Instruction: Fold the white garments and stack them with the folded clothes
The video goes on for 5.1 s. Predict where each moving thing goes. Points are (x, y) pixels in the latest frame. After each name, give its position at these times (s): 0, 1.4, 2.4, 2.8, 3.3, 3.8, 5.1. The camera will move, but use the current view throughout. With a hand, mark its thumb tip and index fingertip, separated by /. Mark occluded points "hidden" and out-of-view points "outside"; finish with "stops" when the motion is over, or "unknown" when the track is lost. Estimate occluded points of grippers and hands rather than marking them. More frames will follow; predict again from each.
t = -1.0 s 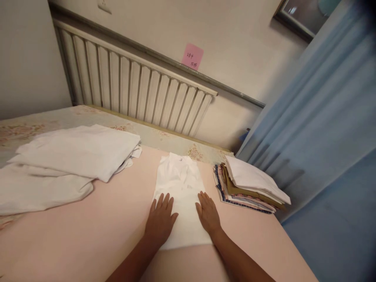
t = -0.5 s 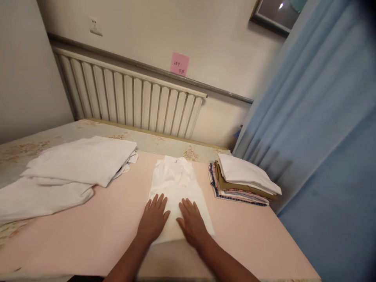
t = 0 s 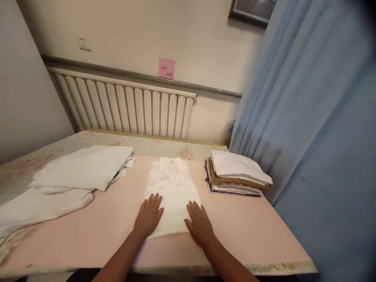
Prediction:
left hand: (161, 208)/(161, 197) (162, 217)/(162, 203) (158, 218)/(158, 204) stops

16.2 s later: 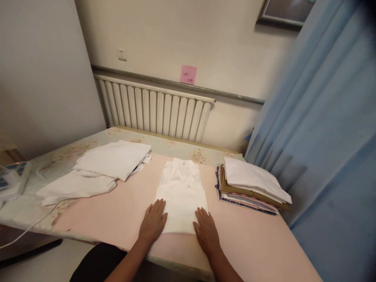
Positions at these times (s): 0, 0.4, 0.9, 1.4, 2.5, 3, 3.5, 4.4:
white collared shirt: (181, 194) (181, 194) (181, 194) (181, 195) (184, 227) (182, 208) stops
right hand: (197, 223)/(195, 212) (197, 224)/(196, 213) (197, 235)/(192, 223) (207, 229)/(199, 220) (232, 262)/(224, 251) (205, 187)/(204, 190) (205, 185)/(204, 189) (185, 214)/(184, 203)

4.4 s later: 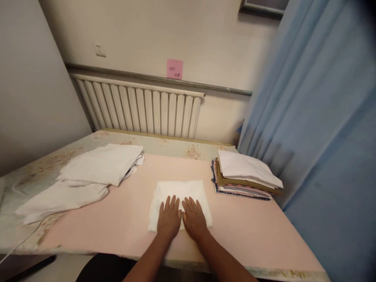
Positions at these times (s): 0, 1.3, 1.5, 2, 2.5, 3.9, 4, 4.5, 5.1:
left hand: (178, 211)/(179, 199) (142, 222)/(144, 220) (148, 223)/(148, 220) (152, 226)/(151, 217) (146, 227)/(149, 217) (181, 210)/(180, 199) (179, 210)/(178, 198) (168, 208)/(165, 198) (167, 208)/(165, 198)
right hand: (184, 212)/(182, 202) (196, 214)/(195, 202) (196, 213)/(195, 202) (196, 213)/(195, 202) (196, 213)/(195, 202) (195, 213)/(195, 202) (195, 213)/(195, 202) (195, 213)/(195, 202) (178, 212)/(179, 201)

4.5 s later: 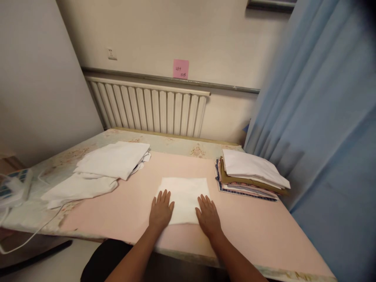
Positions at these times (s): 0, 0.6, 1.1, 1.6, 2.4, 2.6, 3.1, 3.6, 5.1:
left hand: (172, 202)/(170, 192) (172, 202)/(170, 192) (171, 202)/(170, 192) (171, 202)/(169, 192) (181, 193)/(180, 184) (188, 190)/(186, 182) (177, 185)/(175, 178) (170, 191)/(168, 183) (160, 208)/(161, 198)
right hand: (198, 208)/(198, 198) (182, 206)/(182, 196) (194, 203)/(195, 194) (191, 193)/(193, 185) (195, 188)/(198, 182) (195, 188)/(198, 182) (195, 188)/(198, 182) (195, 189)/(198, 183) (203, 206)/(205, 197)

